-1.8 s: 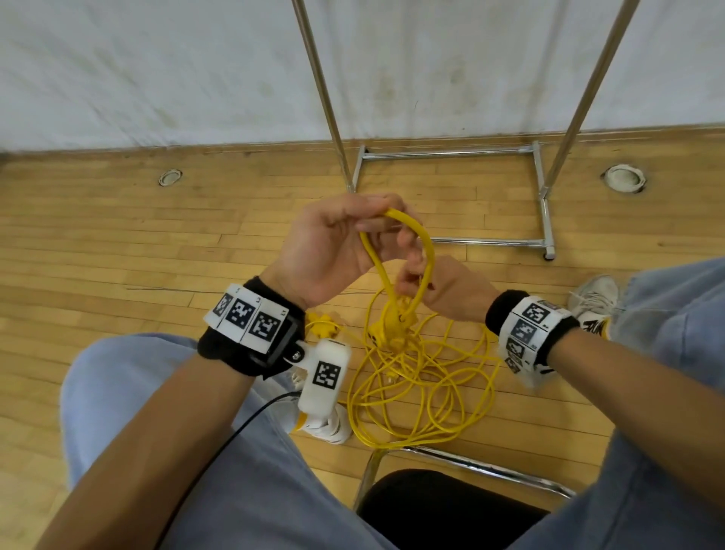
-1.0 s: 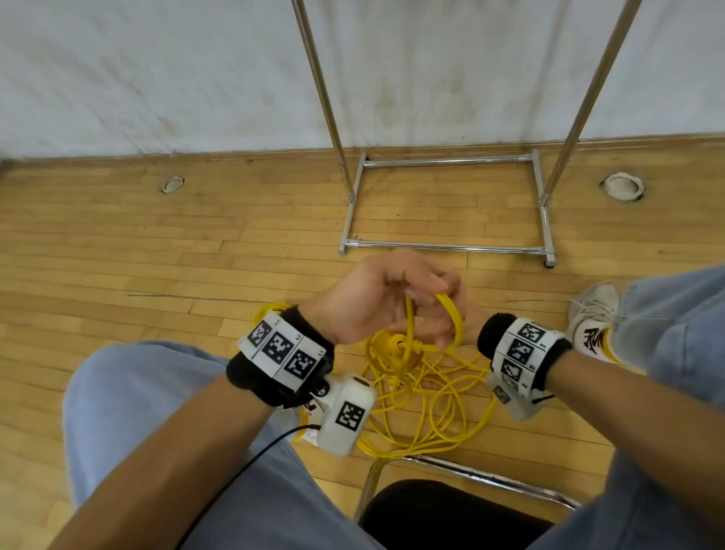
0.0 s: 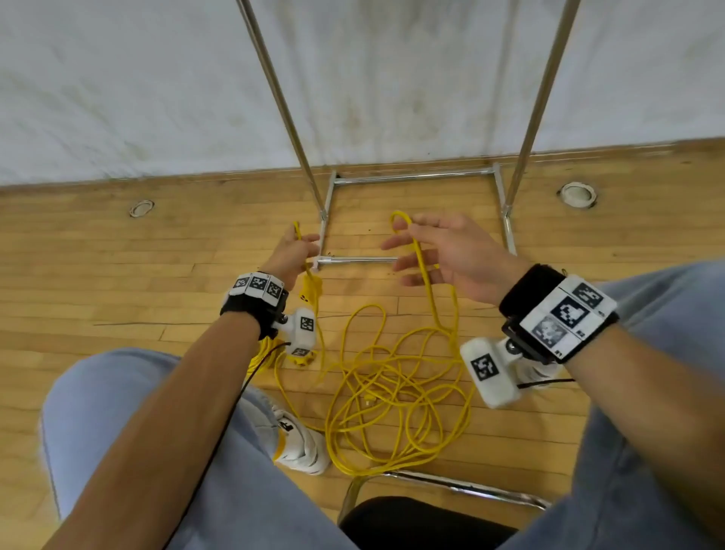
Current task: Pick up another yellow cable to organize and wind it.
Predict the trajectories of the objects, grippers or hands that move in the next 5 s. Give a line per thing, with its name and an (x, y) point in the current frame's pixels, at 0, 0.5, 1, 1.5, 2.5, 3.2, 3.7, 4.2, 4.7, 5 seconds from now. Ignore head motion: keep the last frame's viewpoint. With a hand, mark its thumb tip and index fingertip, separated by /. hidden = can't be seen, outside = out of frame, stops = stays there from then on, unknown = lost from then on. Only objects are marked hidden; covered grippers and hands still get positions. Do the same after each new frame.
yellow extension cable with multi-socket head: (391, 380) (406, 373) (398, 379) (378, 377) (393, 384) (389, 387) (386, 386) (376, 382) (368, 386) (371, 385)
left hand: (317, 253)/(301, 228) (437, 319)/(414, 272) (369, 173)/(379, 196) (355, 214)/(357, 238) (404, 230)/(415, 246) (372, 251)/(388, 267) (378, 232)/(377, 271) (319, 205)/(313, 229) (362, 240)/(354, 258) (328, 232)/(341, 218)
right hand: (408, 226)/(393, 232) (412, 182)/(408, 174) (440, 290)/(441, 265) (389, 237)/(372, 252) (416, 206)/(402, 231) (385, 248)/(404, 279) (390, 262)/(403, 293) (401, 313)/(398, 295) (364, 263)/(348, 285) (356, 298)/(361, 268)

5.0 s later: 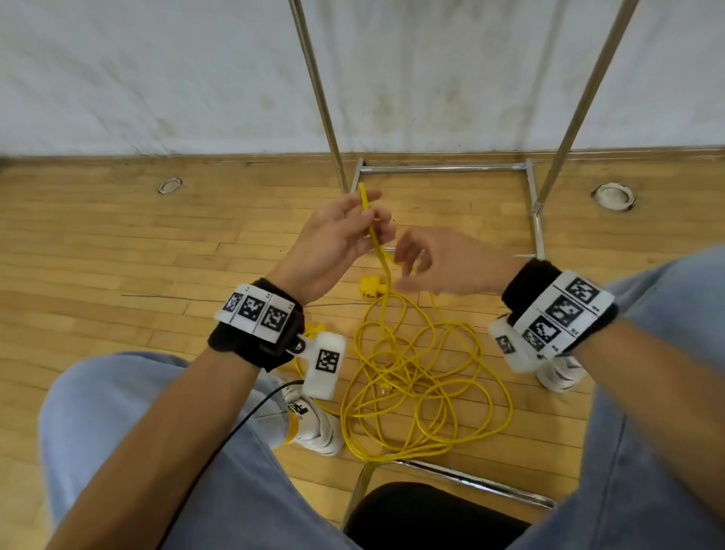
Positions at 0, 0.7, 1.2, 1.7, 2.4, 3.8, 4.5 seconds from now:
yellow extension cable with multi-socket head: (402, 372) (413, 373) (418, 375) (419, 371) (416, 373) (411, 371) (409, 369)
left hand: (370, 216)/(382, 203) (388, 280)/(387, 300) (407, 186)/(417, 200) (380, 224)/(381, 257) (428, 291)/(429, 292) (331, 221)/(332, 261) (327, 145)/(352, 157)
right hand: (392, 285)/(397, 255) (494, 105)/(468, 120) (400, 201)/(392, 220) (416, 233)/(406, 221) (409, 156)/(396, 176) (397, 194)/(373, 209) (390, 245)/(444, 174)

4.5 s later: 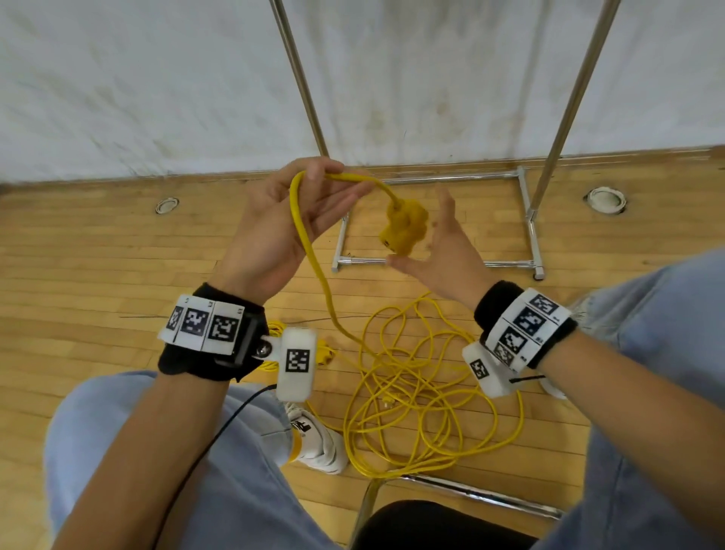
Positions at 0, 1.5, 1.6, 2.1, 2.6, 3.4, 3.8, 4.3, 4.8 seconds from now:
left hand: (317, 166)/(342, 177) (363, 201)/(364, 163) (372, 210)/(383, 176) (315, 183)/(320, 186) (314, 165)/(324, 174) (248, 149)/(260, 147) (261, 161)/(275, 155) (332, 193)/(354, 193) (336, 191)/(323, 200)
right hand: (385, 260)/(435, 188) (374, 325)/(398, 242) (362, 308)/(401, 227) (403, 262)/(434, 273) (399, 280)/(425, 319) (363, 310)/(373, 292) (392, 236)/(395, 212) (398, 185)/(400, 168) (370, 228)/(380, 182)

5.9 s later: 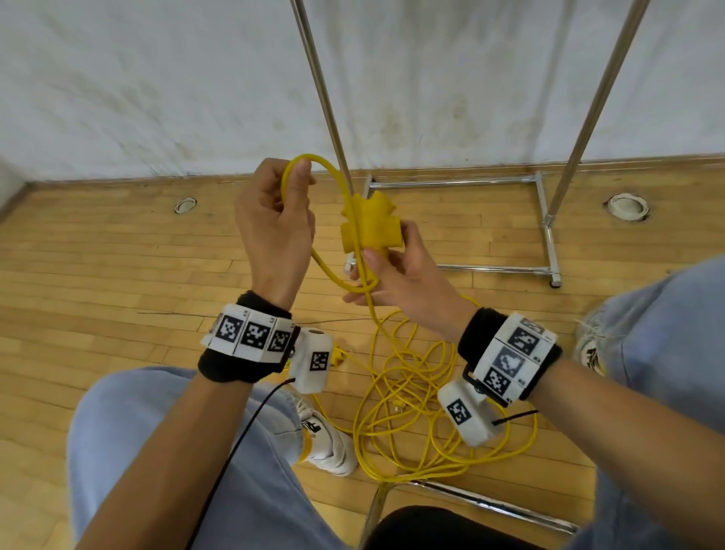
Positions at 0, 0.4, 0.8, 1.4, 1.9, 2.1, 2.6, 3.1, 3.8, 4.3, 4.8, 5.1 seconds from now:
yellow extension cable with multi-socket head: (417, 388) (416, 386) (418, 388) (416, 388) (420, 387) (421, 387) (420, 388) (421, 386) (418, 395) (406, 396) (417, 383) (411, 361)
left hand: (299, 160)/(309, 186) (352, 208)/(338, 192) (349, 227)/(367, 157) (345, 251)/(329, 214) (348, 276)/(375, 219) (380, 279)/(382, 240) (334, 208)/(328, 218) (396, 266)/(361, 271) (370, 266)/(358, 260) (269, 210)/(258, 213) (358, 237)/(364, 251) (350, 213)/(358, 226)
right hand: (361, 253)/(372, 233) (418, 200)/(436, 188) (382, 234)/(399, 214) (393, 256)/(392, 254) (401, 248)/(392, 213) (398, 250)/(398, 222) (395, 232)/(391, 261) (408, 240)/(405, 266) (364, 326)/(358, 311) (405, 325)/(446, 348) (404, 246)/(386, 252) (394, 212)/(385, 234)

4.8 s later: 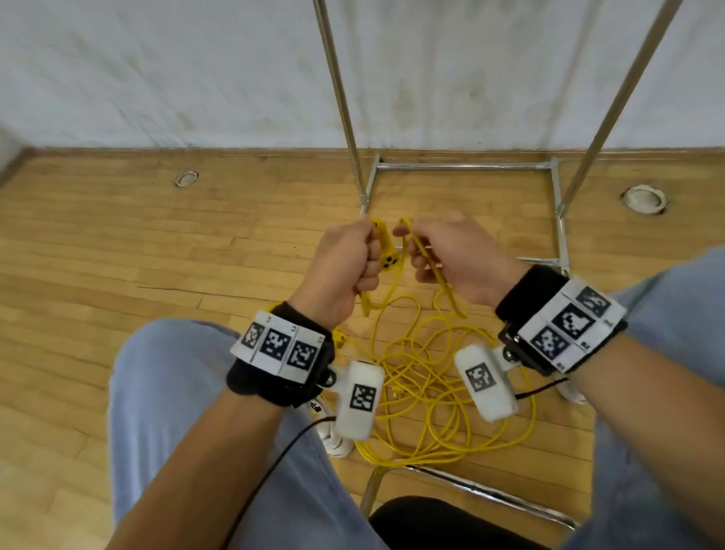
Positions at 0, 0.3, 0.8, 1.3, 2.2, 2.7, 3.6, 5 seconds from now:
yellow extension cable with multi-socket head: (421, 376) (418, 354) (423, 340) (427, 354) (408, 384) (426, 384) (439, 380) (419, 387)
left hand: (366, 221)/(373, 236) (359, 195)/(367, 209) (347, 189)/(357, 202) (351, 200)/(381, 209) (284, 134)/(283, 159) (371, 184)/(362, 211) (402, 215)/(406, 245) (273, 154)/(271, 159)
right hand: (415, 232)/(395, 238) (406, 195)/(396, 218) (418, 177)/(402, 191) (384, 213)/(368, 207) (404, 294)/(440, 328) (453, 248)/(458, 257) (423, 204)/(410, 227) (425, 307)/(460, 339)

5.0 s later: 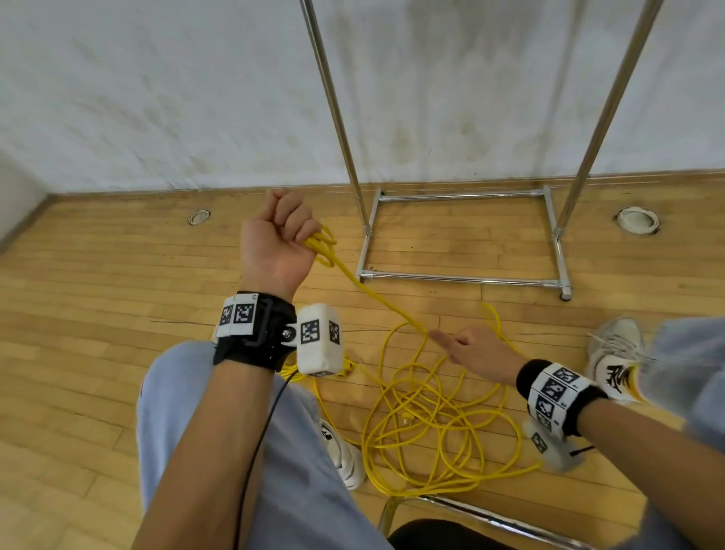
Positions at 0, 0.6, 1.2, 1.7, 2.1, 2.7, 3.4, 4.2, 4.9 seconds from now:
yellow extension cable with multi-socket head: (426, 404) (443, 400) (450, 400) (435, 405) (437, 402) (446, 397) (442, 400) (437, 400) (423, 400)
left hand: (286, 194)/(285, 199) (372, 230)/(373, 247) (372, 235)/(413, 254) (332, 222)/(343, 234) (288, 203)/(288, 221) (372, 224)/(376, 256) (415, 249)/(417, 286) (332, 238)/(334, 254) (327, 208)/(332, 224)
right hand: (429, 328)/(464, 357) (461, 279)/(459, 282) (406, 260)/(386, 251) (392, 292)/(406, 315) (421, 315)/(468, 333) (431, 243)/(414, 257) (424, 262)/(412, 257) (386, 306)/(387, 327) (434, 314)/(469, 340)

